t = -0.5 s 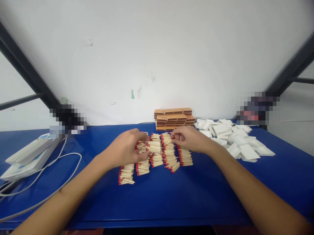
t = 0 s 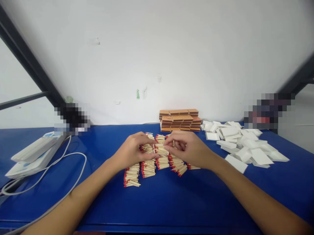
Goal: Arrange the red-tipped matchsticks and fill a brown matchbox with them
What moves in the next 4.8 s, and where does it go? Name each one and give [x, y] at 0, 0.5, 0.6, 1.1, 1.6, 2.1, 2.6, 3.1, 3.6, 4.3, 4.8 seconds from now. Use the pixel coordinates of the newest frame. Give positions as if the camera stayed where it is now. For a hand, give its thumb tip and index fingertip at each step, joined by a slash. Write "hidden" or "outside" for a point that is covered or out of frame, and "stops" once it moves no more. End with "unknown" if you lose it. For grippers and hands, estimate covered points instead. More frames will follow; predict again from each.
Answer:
white matchbox tray with matches: [161, 149] [162, 151] [163, 152] [163, 152] [162, 152] [163, 152] [160, 143] [158, 142] [158, 142] [159, 143] [160, 145]
left hand: [160, 156]/[159, 144] [161, 159]/[161, 147] [161, 159]/[161, 148] [163, 160]/[161, 148] [163, 160]/[162, 149] [164, 160]/[162, 149] [159, 151]/[156, 141] [156, 149]/[153, 139] [156, 148]/[154, 140] [156, 149]/[154, 141] [158, 151]/[156, 142]
right hand: [167, 146]/[165, 147] [164, 150]/[167, 153] [164, 148]/[166, 151] [163, 152]/[166, 156] [164, 151]/[167, 154] [163, 151]/[164, 153] [176, 135]/[175, 138] [177, 143]/[177, 144] [176, 141]/[176, 143] [179, 136]/[181, 140] [180, 139]/[185, 145]

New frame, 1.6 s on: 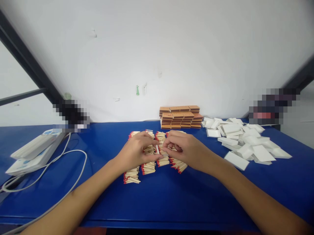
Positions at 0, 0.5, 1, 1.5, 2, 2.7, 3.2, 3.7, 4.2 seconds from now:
white matchbox tray with matches: [162, 149] [163, 150] [160, 141] [158, 139] [158, 140] [159, 141] [160, 142] [162, 144] [160, 141]
left hand: [163, 157]/[162, 146] [164, 157]/[162, 146] [159, 149]/[156, 138] [156, 146]/[153, 137] [156, 146]/[154, 137] [156, 147]/[154, 138] [158, 149]/[155, 139] [161, 151]/[158, 141] [158, 147]/[155, 139]
right hand: [164, 148]/[167, 152] [163, 149]/[164, 151] [176, 132]/[175, 136] [177, 140]/[177, 142] [176, 138]/[177, 140] [180, 134]/[181, 138] [180, 136]/[185, 142] [169, 142]/[168, 145] [176, 136]/[176, 139]

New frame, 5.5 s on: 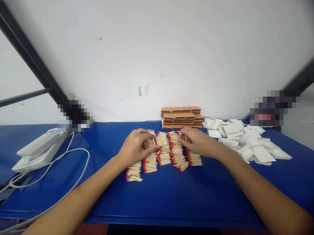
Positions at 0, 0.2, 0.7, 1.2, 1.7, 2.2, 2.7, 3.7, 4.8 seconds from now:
white matchbox tray with matches: [161, 140] [162, 141] [162, 142] [163, 143] [163, 143] [165, 144] [165, 146] [164, 144] [164, 143]
left hand: [159, 147]/[156, 138] [159, 147]/[156, 138] [160, 149]/[158, 139] [160, 149]/[158, 139] [161, 149]/[159, 140] [163, 150]/[160, 142] [165, 151]/[162, 141] [156, 143]/[155, 131] [64, 107]/[64, 109]
right hand: [180, 140]/[181, 142] [179, 138]/[181, 141] [177, 136]/[180, 141] [179, 136]/[184, 141] [179, 141]/[184, 144] [176, 138]/[180, 142] [169, 142]/[170, 145] [167, 148]/[166, 142] [169, 147]/[168, 141]

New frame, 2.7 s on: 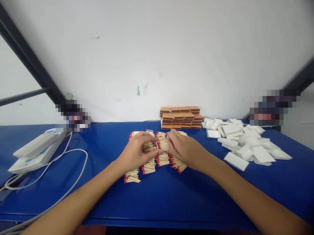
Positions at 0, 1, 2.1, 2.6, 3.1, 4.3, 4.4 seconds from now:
white matchbox tray with matches: [163, 146] [162, 145] [163, 144] [164, 143] [164, 141] [155, 141] [154, 141]
left hand: [163, 152]/[160, 142] [154, 143]/[153, 132] [62, 107]/[61, 109] [54, 110]/[56, 108] [151, 138]/[151, 126] [153, 148]/[150, 139] [153, 148]/[150, 139]
right hand: [168, 142]/[169, 146] [165, 149]/[165, 143] [167, 147]/[167, 141] [168, 146]/[167, 140] [169, 145]/[165, 137] [187, 169]/[186, 171] [187, 169]/[187, 170]

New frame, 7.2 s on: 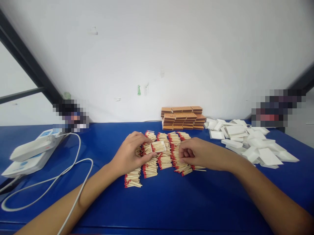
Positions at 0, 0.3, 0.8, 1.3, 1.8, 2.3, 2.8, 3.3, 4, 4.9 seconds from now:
white matchbox tray with matches: [158, 147] [159, 148] [160, 149] [164, 154] [158, 146] [159, 146] [159, 147] [159, 148] [164, 154] [163, 151]
left hand: [156, 154]/[153, 144] [156, 155]/[153, 144] [157, 156]/[155, 146] [162, 162]/[161, 150] [156, 154]/[153, 144] [156, 154]/[153, 144] [156, 154]/[154, 144] [157, 156]/[154, 145] [161, 160]/[160, 149] [160, 158]/[157, 147]
right hand: [184, 160]/[185, 162] [179, 156]/[183, 157] [174, 147]/[177, 150] [166, 150]/[164, 150] [180, 154]/[181, 156] [187, 161]/[185, 164] [181, 159]/[182, 160] [176, 149]/[177, 151] [169, 148]/[168, 149] [171, 147]/[173, 150]

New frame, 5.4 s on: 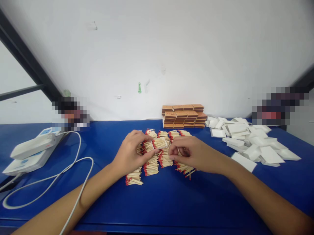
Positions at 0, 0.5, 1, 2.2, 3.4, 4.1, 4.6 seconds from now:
red-tipped matchstick: hidden hidden hidden [167, 174] [168, 145] [169, 167] [170, 167]
right hand: [171, 157]/[173, 159] [173, 175]/[174, 174] [172, 169]/[178, 167] [173, 178]/[176, 177] [172, 149]/[173, 152] [174, 164]/[175, 165] [177, 165]/[178, 169]

